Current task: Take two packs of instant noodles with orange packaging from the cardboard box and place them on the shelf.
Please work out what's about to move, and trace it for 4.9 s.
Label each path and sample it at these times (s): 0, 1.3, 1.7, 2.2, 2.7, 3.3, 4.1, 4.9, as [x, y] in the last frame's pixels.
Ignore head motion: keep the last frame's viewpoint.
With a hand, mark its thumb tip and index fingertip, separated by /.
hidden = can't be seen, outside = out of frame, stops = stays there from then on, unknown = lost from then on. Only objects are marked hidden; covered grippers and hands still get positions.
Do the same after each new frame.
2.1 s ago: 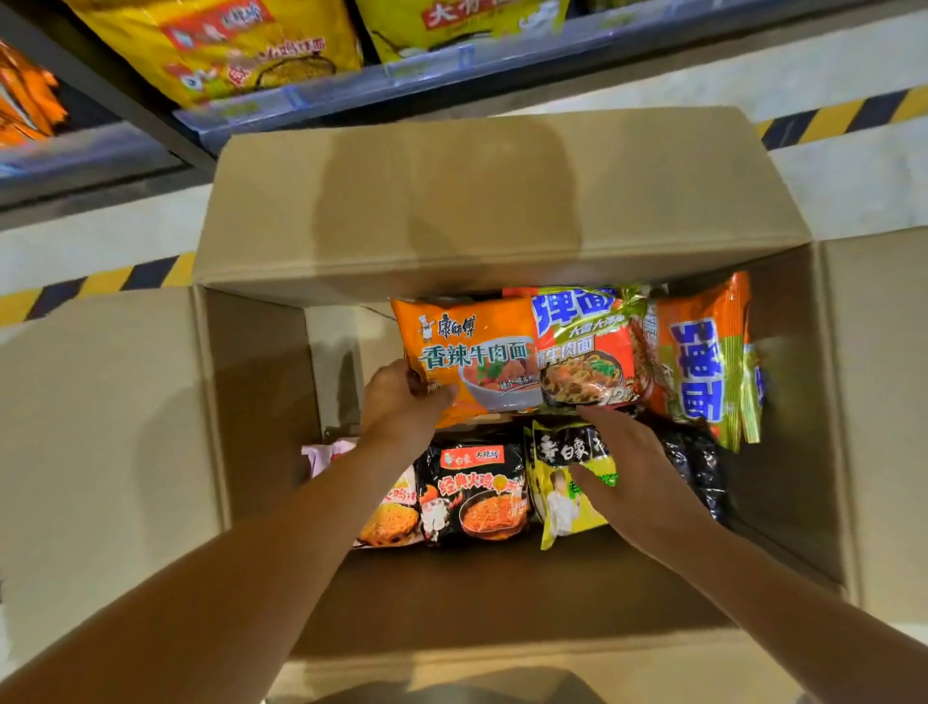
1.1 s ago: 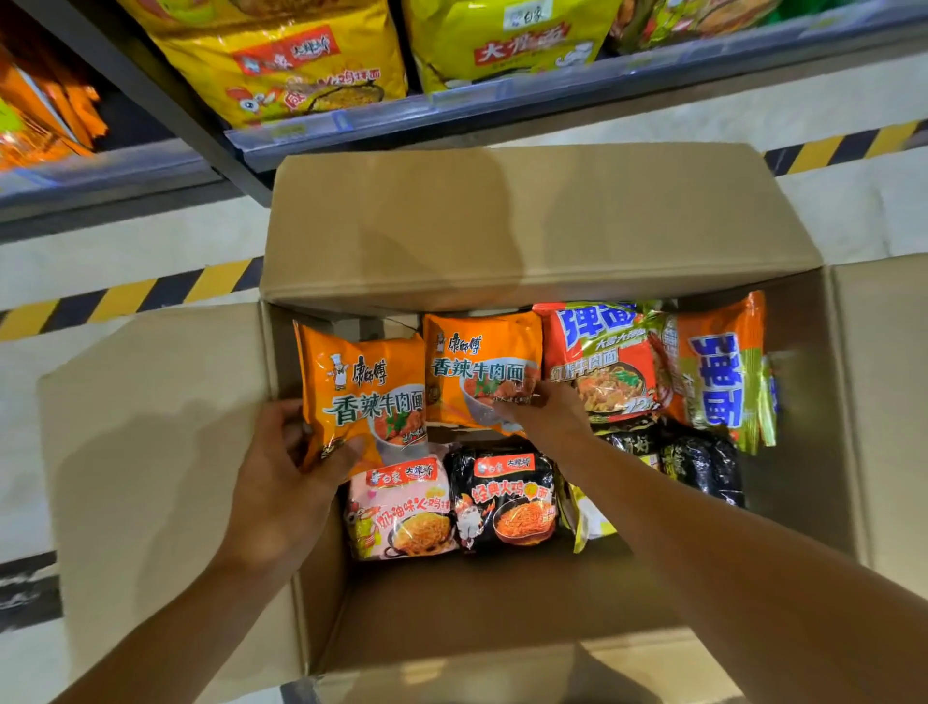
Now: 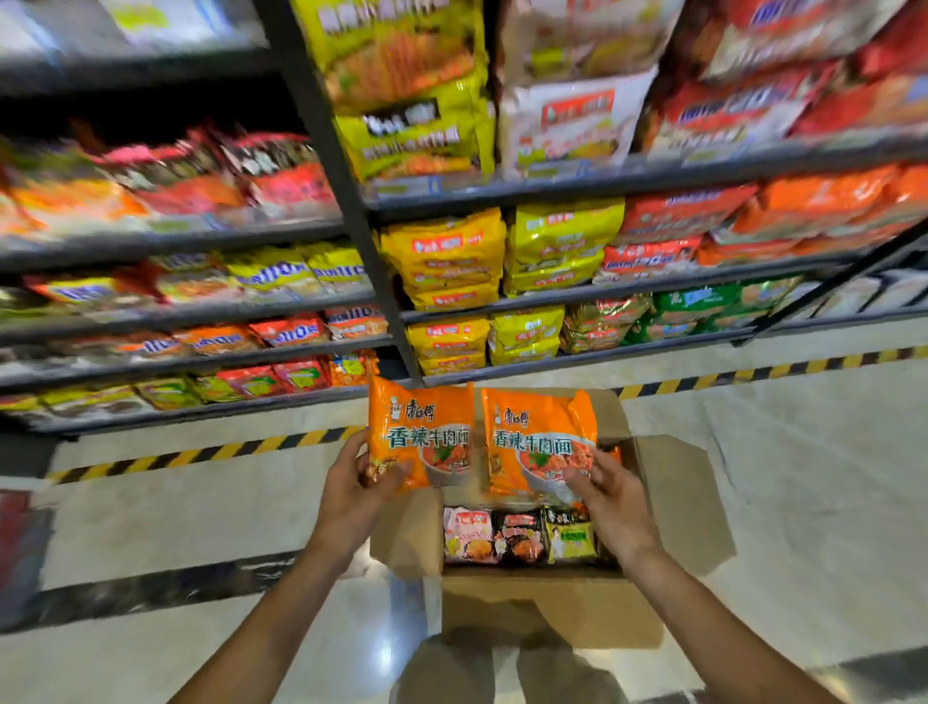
orange instant noodle pack: [422, 433] hidden hidden hidden hidden hidden hidden outside
orange instant noodle pack: [539, 441] outside hidden hidden hidden hidden hidden outside
right hand: [564, 479]/[568, 454] outside/[260, 669] unknown

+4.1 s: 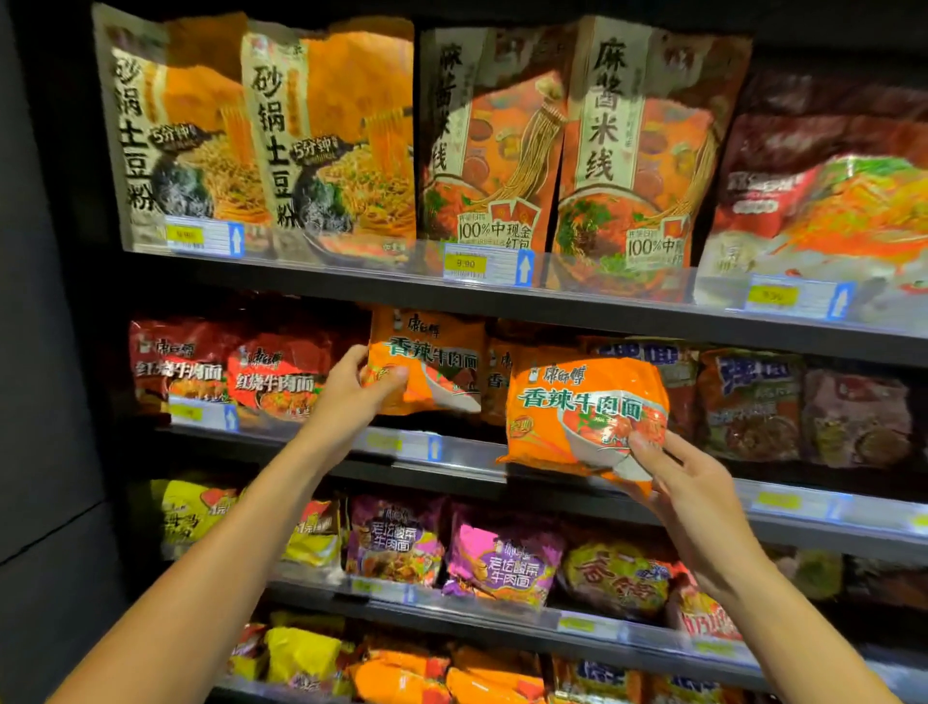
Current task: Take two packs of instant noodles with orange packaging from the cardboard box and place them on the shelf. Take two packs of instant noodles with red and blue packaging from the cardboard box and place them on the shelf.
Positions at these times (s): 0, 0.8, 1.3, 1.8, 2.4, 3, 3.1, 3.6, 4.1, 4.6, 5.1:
orange instant noodle pack: [586, 417] [535, 378] [522, 389] [522, 390] [522, 390] hidden hidden hidden hidden hidden hidden
left hand: [409, 368]/[395, 361] [432, 389]/[416, 382] [450, 416]/[434, 401] [442, 411]/[425, 396] [658, 502]/[651, 460] outside outside unknown
right hand: [634, 436]/[616, 421] [570, 398]/[590, 422] [533, 425]/[523, 417] [528, 428]/[529, 416] [739, 547]/[744, 488] unknown

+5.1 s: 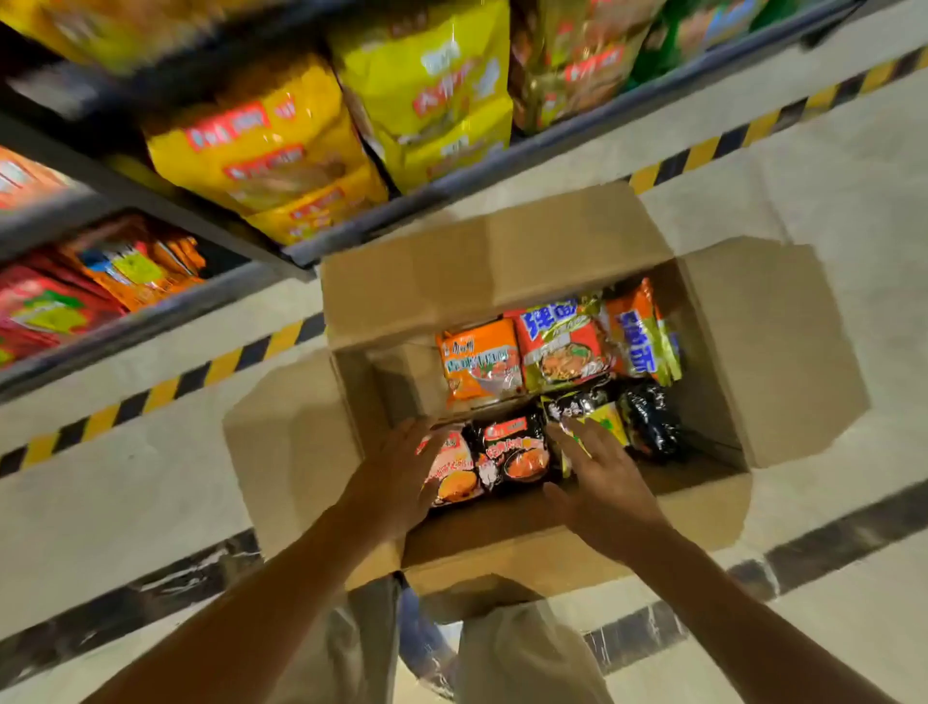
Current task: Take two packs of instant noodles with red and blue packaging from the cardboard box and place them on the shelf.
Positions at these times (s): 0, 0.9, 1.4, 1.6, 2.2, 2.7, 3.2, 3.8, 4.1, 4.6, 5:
orange instant noodle pack: [480, 361] [482, 360] [432, 372] [414, 382] [407, 383] [404, 380] [311, 353] hidden hidden hidden hidden
orange instant noodle pack: hidden hidden [488, 353] [480, 354] [478, 359] [455, 377] [489, 344] hidden hidden hidden hidden
left hand: [435, 489]/[442, 436] [466, 374]/[458, 375] [432, 388]/[407, 377] [419, 396]/[407, 383] [411, 398]/[403, 385] [407, 397]/[400, 384] [322, 383]/[318, 358] unknown
right hand: [543, 480]/[549, 425] [533, 440]/[537, 411] [499, 397]/[501, 371] [483, 387]/[495, 355] [479, 375]/[518, 353] [467, 393]/[483, 382] [482, 374]/[491, 365] unknown

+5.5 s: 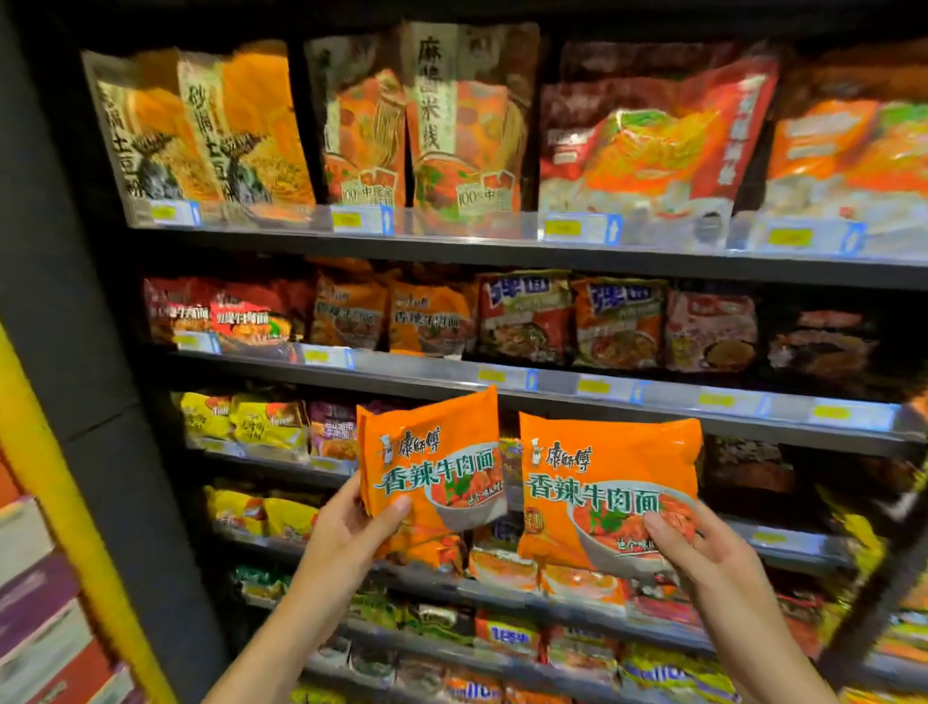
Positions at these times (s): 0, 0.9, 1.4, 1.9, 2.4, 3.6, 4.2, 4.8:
orange instant noodle pack: [432, 467] [340, 323] [372, 326] [369, 327] [371, 326] [371, 326] hidden hidden
orange instant noodle pack: [609, 492] [460, 350] [437, 316] [427, 318] [418, 325] [418, 325] hidden hidden
left hand: [410, 500]/[406, 471] [311, 312]/[312, 303] [323, 313]/[320, 309] [326, 329]/[329, 305] [348, 351]/[357, 323] [536, 562]/[565, 516] outside unknown
right hand: [648, 519]/[638, 491] [481, 342]/[475, 335] [444, 307]/[443, 307] [432, 320]/[445, 333] [383, 339]/[401, 320] [592, 617]/[629, 563] unknown

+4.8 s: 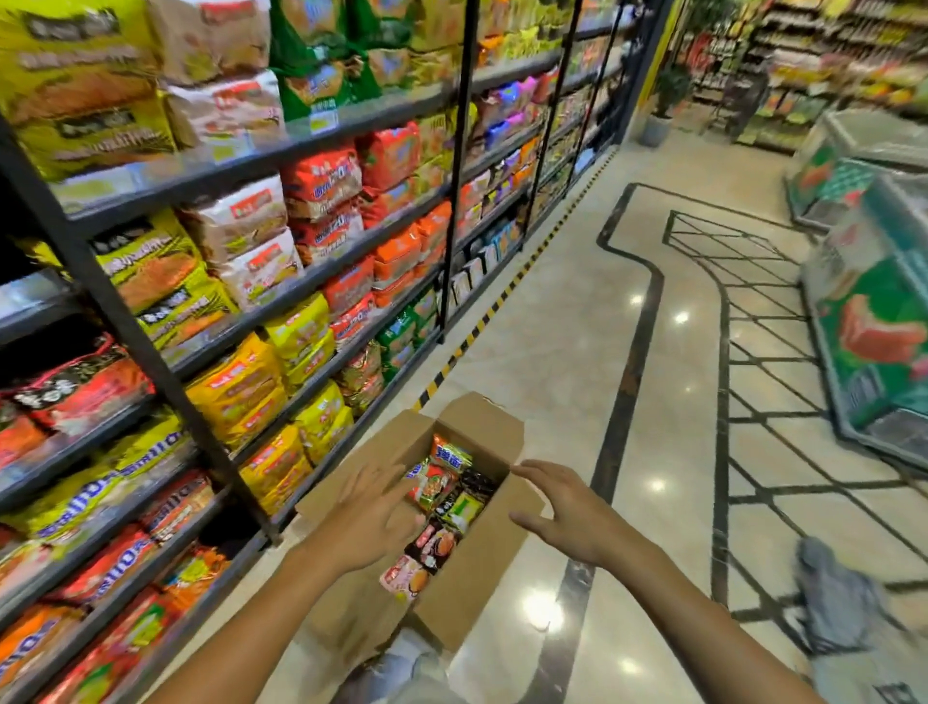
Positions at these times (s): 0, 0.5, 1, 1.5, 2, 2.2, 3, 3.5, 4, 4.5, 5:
red noodle pack with blue lettering: [429, 482] [429, 482] [429, 482] [429, 482] [429, 482] [424, 481] [408, 489] [399, 501] [387, 486] [345, 454] [286, 429]
orange and green noodle pack with blue lettering: [451, 454] [451, 454] [451, 454] [451, 454] [451, 454] [451, 454] [451, 454] [442, 462] [431, 450] [405, 409] [367, 359]
left hand: [422, 518]/[420, 476] [426, 418]/[408, 409] [434, 410]/[420, 408] [433, 472]/[423, 460] [430, 501]/[417, 491] [432, 490]/[416, 494] [413, 492]/[402, 499] [403, 507]/[394, 512] [390, 496]/[379, 498] [346, 468]/[329, 466] [288, 453]/[265, 443]
right hand: [507, 509]/[510, 465] [489, 399]/[483, 377] [467, 377]/[462, 371] [470, 450]/[466, 435] [465, 480]/[458, 462] [465, 483]/[459, 466] [455, 476]/[454, 452] [453, 472]/[456, 464] [443, 451]/[437, 444] [415, 401]/[413, 393] [387, 340]/[387, 346]

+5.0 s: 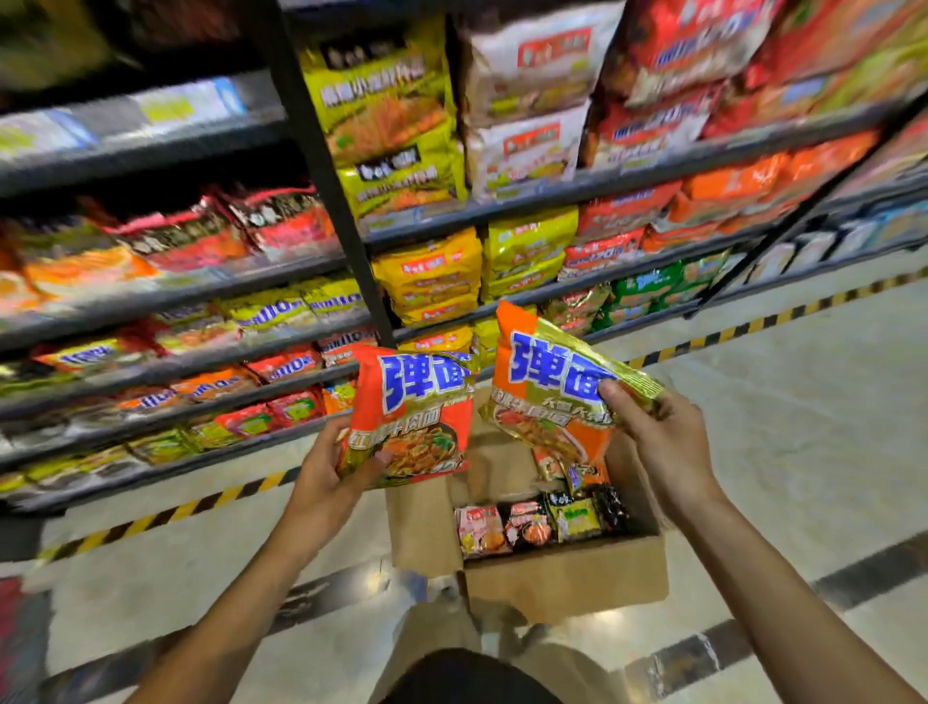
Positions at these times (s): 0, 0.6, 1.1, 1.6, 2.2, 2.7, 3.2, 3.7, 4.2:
red noodle pack with blue lettering: [410, 412] [221, 546] outside hidden hidden hidden outside outside outside
orange and green noodle pack with blue lettering: [563, 385] [522, 395] [165, 454] outside outside outside outside outside outside
left hand: [391, 451]/[375, 420] [207, 609]/[151, 544] outside unknown
right hand: [607, 386]/[603, 384] [615, 394]/[597, 377] [123, 468]/[171, 442] unknown

